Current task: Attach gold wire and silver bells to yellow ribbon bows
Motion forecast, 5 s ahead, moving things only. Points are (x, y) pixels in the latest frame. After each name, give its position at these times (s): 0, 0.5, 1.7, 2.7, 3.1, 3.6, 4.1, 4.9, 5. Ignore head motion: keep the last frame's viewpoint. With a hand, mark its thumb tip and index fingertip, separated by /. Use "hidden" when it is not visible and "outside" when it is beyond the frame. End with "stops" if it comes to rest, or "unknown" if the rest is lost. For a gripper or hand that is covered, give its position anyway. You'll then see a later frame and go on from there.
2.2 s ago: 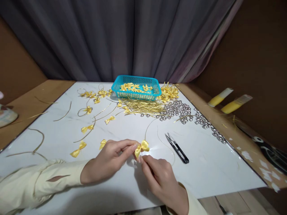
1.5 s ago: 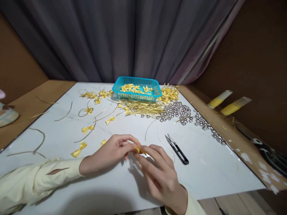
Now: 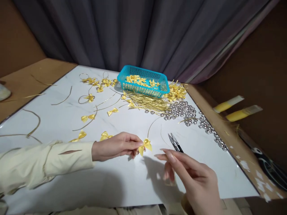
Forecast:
thin needle with thread: hidden (148, 156) hidden (148, 154) (148, 153) hidden hidden (148, 148) (148, 147)
left hand: (145, 144)/(142, 151) (146, 147)/(142, 155) (144, 149)/(142, 157) (143, 149)/(141, 157) (144, 149)/(143, 156) (144, 146)/(143, 151) (143, 148)/(139, 156) (144, 145)/(140, 153) (143, 143)/(139, 152)
right hand: (167, 155)/(160, 160) (150, 160)/(157, 177) (150, 162)/(154, 176) (148, 156)/(156, 173) (148, 155)/(155, 170) (149, 153)/(155, 168) (148, 156)/(154, 170) (150, 153)/(152, 165) (151, 151)/(149, 162)

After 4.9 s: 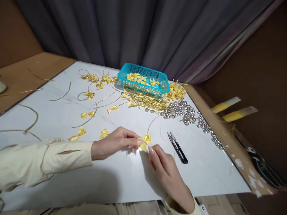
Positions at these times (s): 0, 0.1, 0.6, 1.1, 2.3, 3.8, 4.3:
yellow ribbon bow: (145, 142) (144, 140) (144, 142) (143, 145) (145, 146) (147, 145) (148, 147)
left hand: (144, 142)/(140, 150) (144, 141)/(140, 149) (143, 142)/(141, 150) (141, 146)/(143, 151) (140, 147)/(147, 149) (144, 145)/(139, 157) (143, 145)/(141, 156)
right hand: (150, 150)/(151, 162) (151, 149)/(149, 158) (151, 153)/(145, 157) (151, 155)/(145, 160) (150, 154)/(144, 160) (152, 159)/(144, 149) (153, 162)/(145, 154)

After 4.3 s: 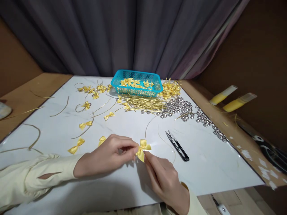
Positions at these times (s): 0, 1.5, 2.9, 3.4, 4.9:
yellow ribbon bow: (143, 149) (135, 145) (139, 143) (141, 150) (142, 154)
left hand: (137, 148)/(136, 159) (137, 137)/(134, 155) (138, 152)/(134, 151) (141, 147)/(134, 156) (141, 150)/(138, 160)
right hand: (149, 163)/(141, 156) (147, 155)/(137, 152) (154, 155)/(144, 149) (152, 157)/(146, 159) (157, 163)/(150, 162)

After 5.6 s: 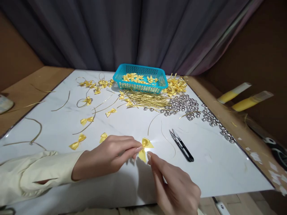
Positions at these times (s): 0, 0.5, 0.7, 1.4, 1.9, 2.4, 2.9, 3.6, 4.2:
yellow ribbon bow: (144, 148) (145, 147) (145, 145) (145, 146) (143, 141) (141, 135) (141, 134) (140, 137) (141, 140)
thin needle with thread: hidden hidden hidden hidden (145, 145) (144, 140) (146, 138) (144, 145) hidden
left hand: (137, 148)/(139, 156) (140, 148)/(143, 152) (144, 145)/(143, 151) (141, 146)/(143, 150) (142, 142)/(141, 144) (140, 136)/(140, 138) (142, 135)/(140, 137) (141, 135)/(141, 140) (144, 141)/(138, 149)
right hand: (159, 169)/(150, 157) (158, 165)/(149, 154) (159, 162)/(148, 153) (159, 162)/(148, 154) (155, 153)/(144, 144) (153, 149)/(144, 144) (155, 153)/(146, 143) (155, 155)/(146, 152) (155, 153)/(146, 150)

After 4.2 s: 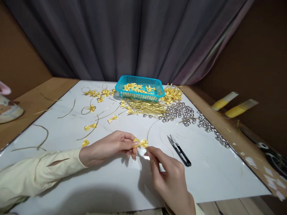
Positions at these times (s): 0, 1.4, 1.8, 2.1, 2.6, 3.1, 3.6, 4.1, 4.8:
yellow ribbon bow: (141, 143) (142, 142) (142, 144) (142, 145) (142, 146) (144, 151) (144, 153) stops
left hand: (144, 144)/(138, 152) (140, 142)/(140, 149) (140, 145)/(140, 150) (137, 148)/(141, 150) (134, 148)/(142, 147) (135, 160)/(146, 154) (136, 160)/(143, 159) stops
right hand: (154, 155)/(146, 153) (152, 159)/(143, 153) (153, 161)/(143, 152) (153, 161)/(143, 152) (149, 152)/(143, 159) (154, 156)/(149, 166) (156, 159)/(151, 171) (158, 161)/(150, 169) (158, 160)/(149, 169)

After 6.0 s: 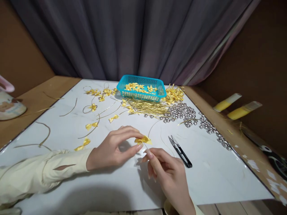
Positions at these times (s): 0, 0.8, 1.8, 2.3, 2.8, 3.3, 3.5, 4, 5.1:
yellow ribbon bow: (143, 140) (139, 152) (151, 146) (150, 151) (148, 145) (144, 173) (143, 171) (142, 158) (140, 153)
thin needle with thread: (146, 147) (144, 152) hidden hidden hidden hidden hidden hidden hidden
left hand: (141, 145)/(146, 140) (134, 149)/(145, 151) (141, 148)/(148, 142) (141, 154)/(151, 153) (147, 145)/(150, 150) (149, 168)/(144, 179) (148, 170)/(136, 176) (146, 153)/(140, 164) (145, 150)/(143, 157)
right hand: (149, 154)/(144, 160) (147, 157)/(140, 158) (156, 158)/(151, 153) (151, 159)/(144, 161) (148, 155)/(142, 152) (146, 158)/(146, 139) (141, 158)/(136, 142) (145, 135)/(150, 140) (142, 135)/(149, 152)

